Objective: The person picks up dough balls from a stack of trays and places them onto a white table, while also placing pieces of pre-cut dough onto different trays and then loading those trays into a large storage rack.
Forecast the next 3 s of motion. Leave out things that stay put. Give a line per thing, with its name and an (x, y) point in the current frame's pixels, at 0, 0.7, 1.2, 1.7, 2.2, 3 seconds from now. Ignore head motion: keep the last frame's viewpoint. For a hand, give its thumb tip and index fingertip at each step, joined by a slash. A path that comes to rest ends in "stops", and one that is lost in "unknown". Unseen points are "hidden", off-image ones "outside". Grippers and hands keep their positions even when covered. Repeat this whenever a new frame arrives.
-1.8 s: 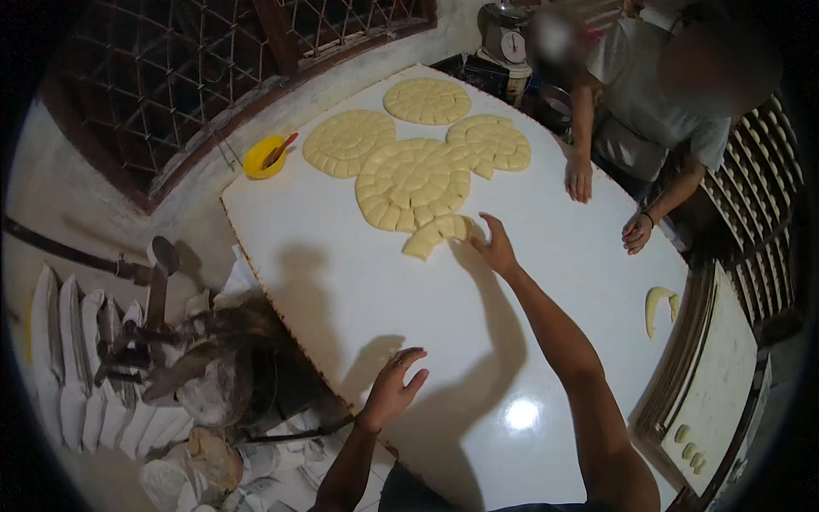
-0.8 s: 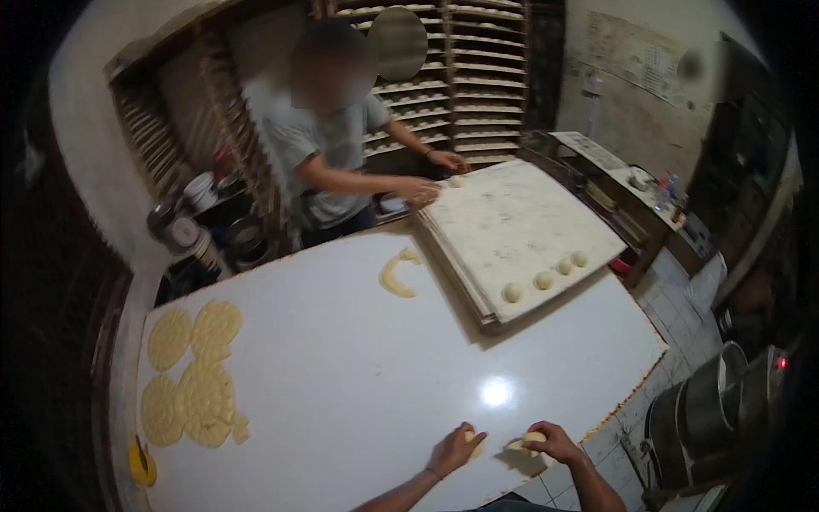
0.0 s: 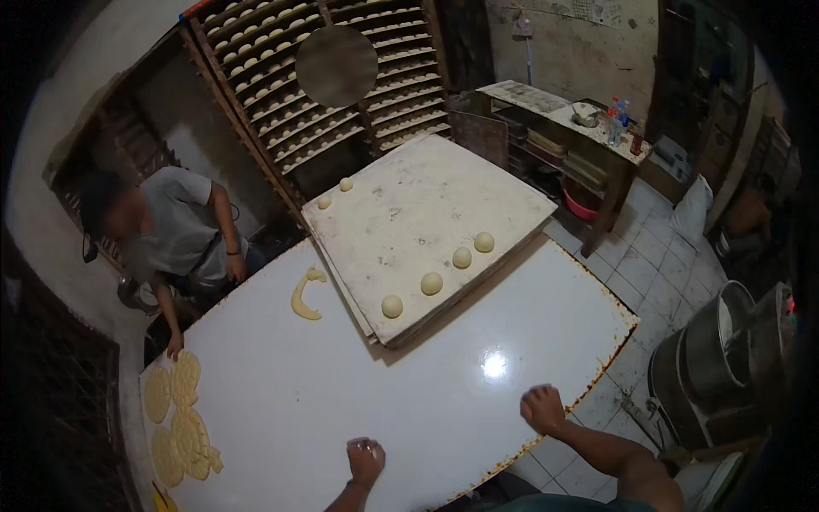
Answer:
pale dough ball: (498, 427) (533, 400) (531, 412) (529, 423) (546, 362) (534, 202)
pale dough ball: (366, 447) (357, 452) (352, 451) (346, 450) (356, 437) (512, 225)
left hand: (383, 445)/(382, 448) (380, 441)/(378, 442) (385, 443)/(385, 446) (363, 444)/(361, 446) (355, 435)/(352, 434) (515, 244)/(505, 222)
right hand: (519, 404)/(521, 401) (534, 393)/(534, 393) (514, 407)/(516, 408) (526, 413)/(527, 413) (551, 355)/(544, 353) (551, 213)/(553, 197)

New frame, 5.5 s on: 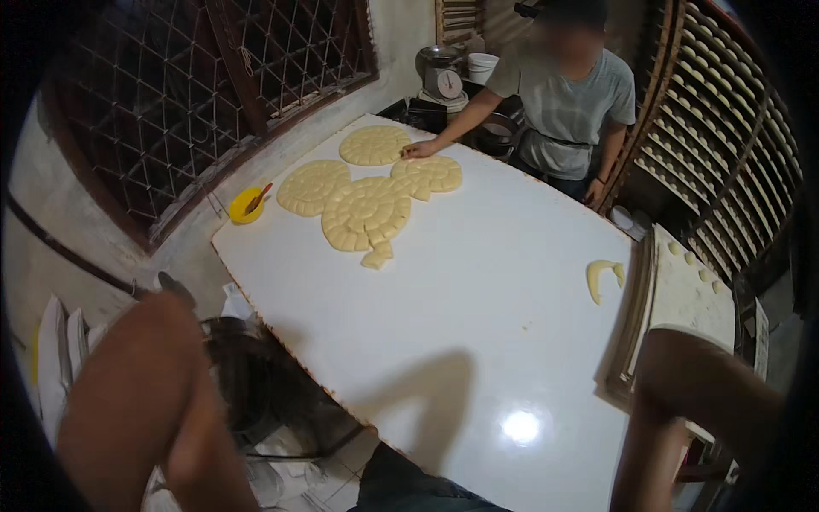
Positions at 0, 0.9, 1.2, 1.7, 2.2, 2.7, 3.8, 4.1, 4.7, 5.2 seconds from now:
pale dough ball: (383, 250) (496, 370) outside hidden hidden hidden hidden (616, 480) (682, 365) (682, 365)
pale dough ball: (372, 260) (469, 371) (505, 445) (517, 427) (481, 419) hidden hidden (500, 397) (527, 382) (666, 348)
left hand: (132, 460)/(85, 350) (466, 375)/(466, 370) (520, 441)/(525, 427) (524, 428)/(521, 425) (496, 423)/(494, 424) (517, 413)/(515, 412) (509, 423)/(508, 418) (503, 393)/(501, 393) (531, 375)/(527, 370) (650, 346)/(656, 318)

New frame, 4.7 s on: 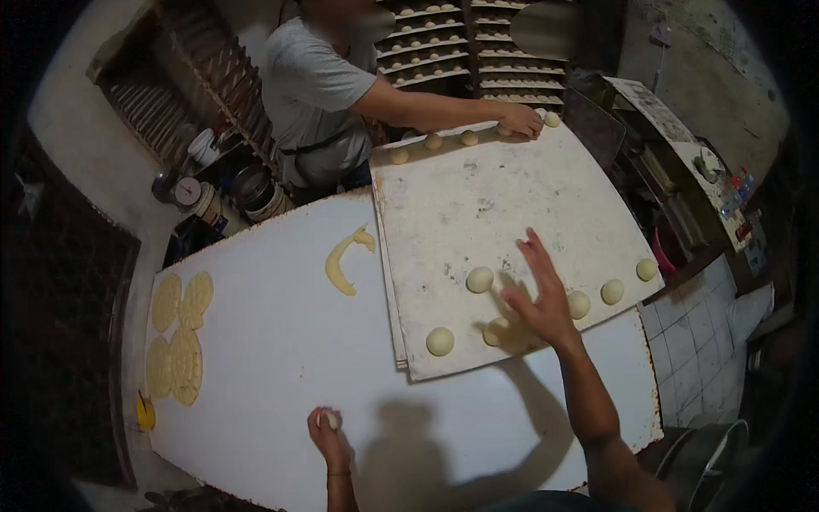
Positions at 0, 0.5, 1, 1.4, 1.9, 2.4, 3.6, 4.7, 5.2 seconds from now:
pale dough ball: (329, 420) (427, 287) stops
pale dough ball: hidden hidden hidden (212, 360) (361, 450) (465, 491) hidden (590, 374) (563, 252)
pale dough ball: hidden hidden hidden (218, 375) (352, 459) (381, 473) (344, 404) (333, 447) (488, 282)
left hand: (328, 412)/(326, 407) (392, 311)/(373, 279) (303, 483)/(297, 470) (268, 499)/(269, 492) (332, 464)/(330, 456) (381, 476)/(376, 467) (348, 414)/(349, 416) (336, 445)/(331, 441) (499, 291)/(497, 264)
right hand: (504, 297)/(516, 253) (562, 399)/(557, 394) (266, 398)/(266, 391) (209, 371)/(212, 360) (367, 442)/(372, 428) (474, 481)/(474, 477) (526, 444)/(527, 446) (592, 379)/(589, 361) (615, 274)/(627, 247)

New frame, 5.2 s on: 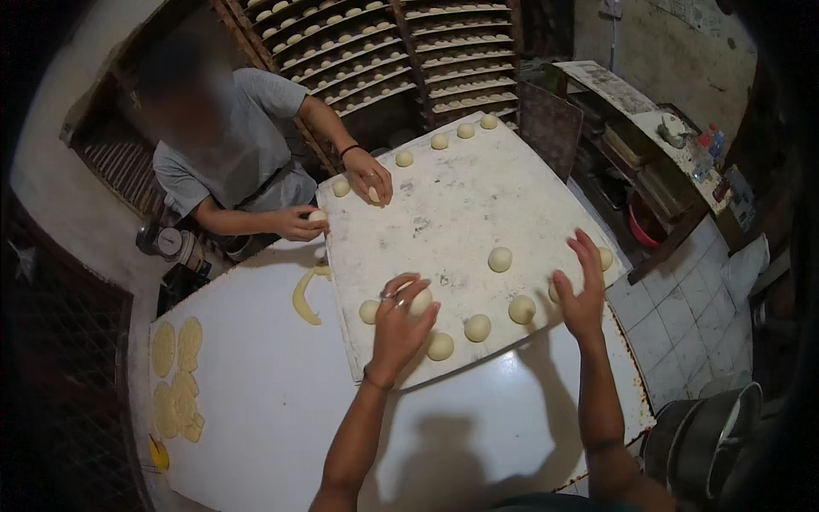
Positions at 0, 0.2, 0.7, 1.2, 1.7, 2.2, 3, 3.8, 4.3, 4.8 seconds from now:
pale dough ball: (420, 301) (459, 276) stops
pale dough ball: hidden hidden hidden (208, 418) (338, 473) (524, 473) hidden hidden hidden (599, 367)
pale dough ball: hidden hidden hidden (211, 427) (333, 492) (389, 466) hidden (318, 430) (344, 435) (323, 458)
left hand: (433, 308)/(426, 283) (471, 284)/(469, 255) (294, 466)/(285, 459) (213, 410)/(207, 414) (334, 489)/(340, 473) (393, 455)/(392, 449) (386, 452)/(385, 453) (330, 430)/(330, 432) (347, 438)/(347, 439) (326, 450)/(321, 447)
right hand: (555, 273)/(567, 242) (597, 366)/(598, 354) (379, 440)/(374, 433) (295, 449)/(298, 443) (337, 469)/(343, 461) (543, 463)/(550, 455) (523, 450)/(524, 452) (535, 452)/(536, 454) (518, 457)/(521, 456) (604, 369)/(600, 353)

